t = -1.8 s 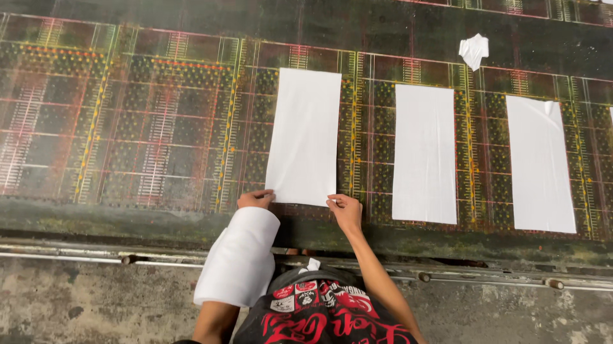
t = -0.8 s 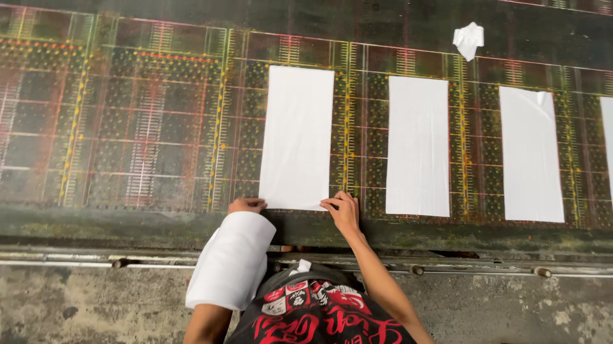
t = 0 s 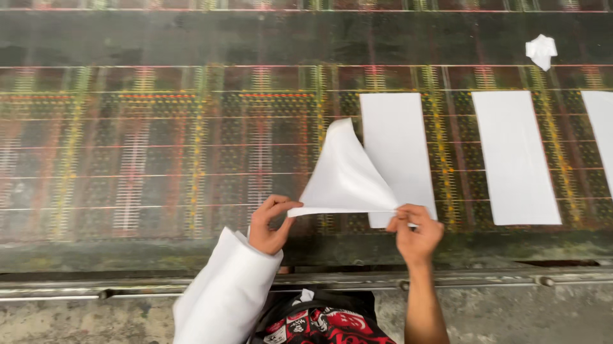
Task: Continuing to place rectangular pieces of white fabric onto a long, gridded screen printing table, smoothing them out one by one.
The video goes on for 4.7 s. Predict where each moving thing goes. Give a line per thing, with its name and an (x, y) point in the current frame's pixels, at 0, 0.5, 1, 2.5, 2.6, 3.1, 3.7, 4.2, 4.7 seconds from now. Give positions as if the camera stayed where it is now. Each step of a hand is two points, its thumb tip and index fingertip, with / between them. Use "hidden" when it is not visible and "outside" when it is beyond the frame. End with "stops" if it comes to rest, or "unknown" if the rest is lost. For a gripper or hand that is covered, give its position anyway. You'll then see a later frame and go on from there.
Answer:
stack of white fabric pieces: (226, 290) (181, 187) (210, 184) (204, 281) (204, 283) (209, 282) (197, 246) (134, 268) (0, 296)
white fabric rectangle: (344, 174) (281, 175) (277, 65) (275, 160) (275, 161) (275, 162) (278, 171) (275, 166) (275, 166)
left hand: (295, 210)/(302, 205) (226, 91)/(228, 87) (246, 98)/(243, 100) (243, 226)/(242, 221) (244, 227)/(243, 223) (247, 224)/(247, 221) (204, 203)/(208, 200) (143, 203)/(136, 190) outside
right hand: (398, 211)/(395, 213) (302, 83)/(301, 89) (310, 103)/(309, 106) (296, 225)/(297, 220) (296, 227)/(298, 222) (287, 214)/(286, 212) (254, 113)/(247, 95) (178, 275)/(165, 265) (53, 251)/(57, 238)

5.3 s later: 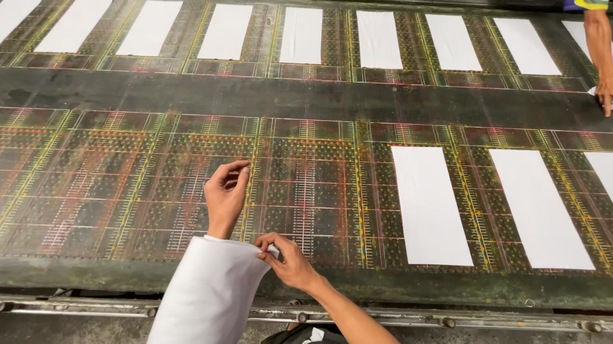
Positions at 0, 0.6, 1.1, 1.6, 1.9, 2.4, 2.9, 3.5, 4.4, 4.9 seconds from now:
stack of white fabric pieces: (211, 291) (235, 282) (238, 277) (237, 281) (236, 289) (260, 320) (247, 267) (244, 270) (252, 277) (253, 305)
white fabric rectangle: hidden hidden hidden hidden (286, 251) (273, 191) (333, 223) (339, 215) (316, 165) (316, 186)
left hand: (247, 169)/(250, 165) (270, 154)/(273, 149) (273, 143)/(277, 140) (241, 143)/(242, 139) (272, 165)/(273, 161) (307, 236)/(308, 230) (344, 209)/(340, 203) (326, 188)/(320, 179) (301, 190)/(295, 192) (292, 238)/(294, 232)
right hand: (258, 253)/(263, 252) (281, 239)/(283, 239) (285, 263)/(289, 242) (306, 254)/(312, 251) (286, 222)/(278, 213) (260, 162)/(254, 150) (332, 208)/(331, 169) (400, 181)/(406, 171) (349, 193)/(344, 194) (340, 237)/(339, 230)

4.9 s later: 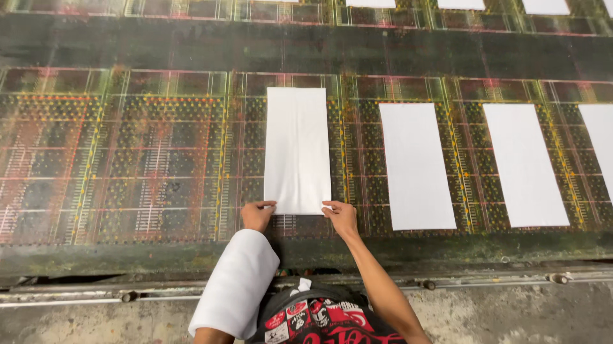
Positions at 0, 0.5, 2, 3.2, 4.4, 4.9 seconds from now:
stack of white fabric pieces: (235, 284) (234, 299) (130, 187) (66, 305) (48, 312) outside
white fabric rectangle: (297, 151) (297, 160) (308, 164) stops
white fabric rectangle: hidden hidden (242, 73) (173, 157) (170, 162) (165, 167)
left hand: (273, 212)/(275, 205) (273, 223)/(270, 217) (173, 75)/(176, 73) (125, 225)/(124, 220) (123, 235)/(122, 230) outside
right hand: (324, 210)/(323, 202) (324, 225)/(324, 217) (245, 33)/(242, 39) (176, 223)/(178, 216) (162, 205)/(170, 207) outside

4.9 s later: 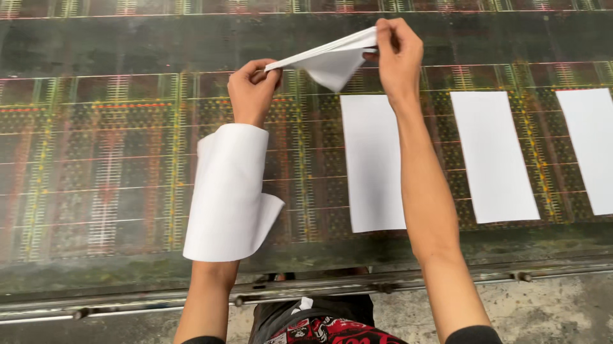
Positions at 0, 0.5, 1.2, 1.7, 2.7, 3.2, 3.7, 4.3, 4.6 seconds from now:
stack of white fabric pieces: (228, 194) (187, 279) (184, 319) (192, 314) outside (8, 299) outside (29, 321) (22, 300)
white fabric rectangle: (331, 59) (249, 136) (254, 166) (255, 168) (263, 169) stops
white fabric rectangle: hidden hidden hidden hidden (83, 84) (122, 154) (119, 172) (126, 170) (122, 177)
left hand: (275, 77)/(279, 71) (216, 193)/(212, 186) (221, 239)/(220, 233) (224, 238)/(224, 234) (5, 128)/(5, 125) (63, 224)/(65, 217) (57, 250)/(58, 244) (78, 245)/(81, 243) (69, 248)/(71, 243)
right hand: (379, 28)/(373, 44) (269, 191)/(272, 185) (277, 234)/(277, 226) (275, 239)/(278, 241) (90, 124)/(90, 121) (122, 217)/(124, 210) (121, 244)/(123, 237) (114, 247)/(118, 246) (99, 207)/(108, 209)

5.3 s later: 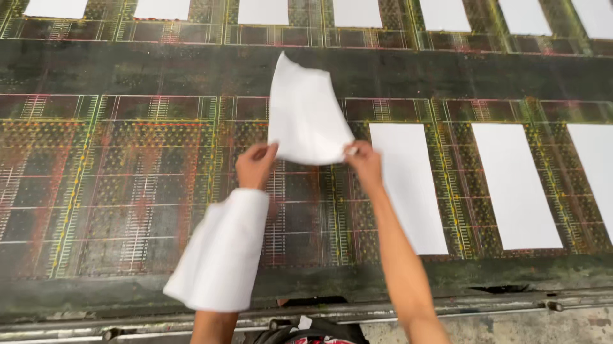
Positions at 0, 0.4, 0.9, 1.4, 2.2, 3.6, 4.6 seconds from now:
stack of white fabric pieces: (221, 251) (220, 303) (213, 333) (216, 331) (25, 217) (39, 343) outside
white fabric rectangle: (305, 115) (281, 168) (282, 187) (283, 188) (276, 186) stops
white fabric rectangle: hidden hidden hidden hidden (150, 82) (139, 189) (117, 191)
left hand: (279, 150)/(273, 149) (252, 231)/(250, 225) (254, 257)/(255, 250) (255, 258)/(255, 255) (97, 106)/(99, 101) (103, 267)/(104, 261) outside
right hand: (343, 155)/(344, 150) (303, 228)/(303, 222) (310, 255)/(310, 248) (312, 257)/(309, 251) (169, 78)/(173, 90) (155, 263)/(158, 257) outside

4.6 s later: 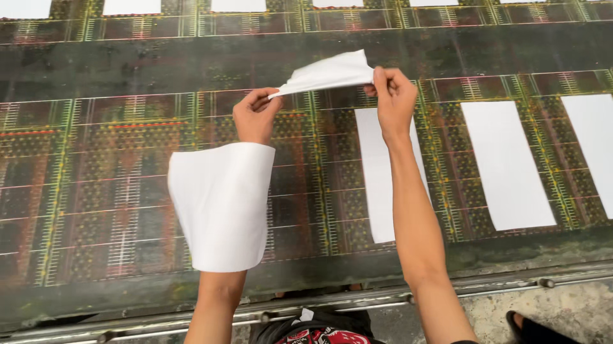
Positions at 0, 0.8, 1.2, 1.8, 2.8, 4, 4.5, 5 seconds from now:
stack of white fabric pieces: (222, 205) (211, 302) (207, 326) (207, 318) (59, 259) outside outside outside
white fabric rectangle: (328, 74) (266, 163) (269, 177) (270, 181) (265, 182) stops
white fabric rectangle: hidden hidden hidden hidden (124, 123) (135, 189) (128, 196) (128, 196)
left hand: (283, 100)/(278, 94) (243, 228)/(238, 224) (246, 252)/(241, 246) (251, 252)/(246, 249) (86, 173)/(83, 173) (94, 268)/(93, 263) outside outside
right hand: (377, 72)/(371, 84) (297, 222)/(295, 216) (304, 244)/(302, 238) (290, 223)/(291, 222) (134, 172)/(139, 164) (145, 264)/(145, 259) outside outside

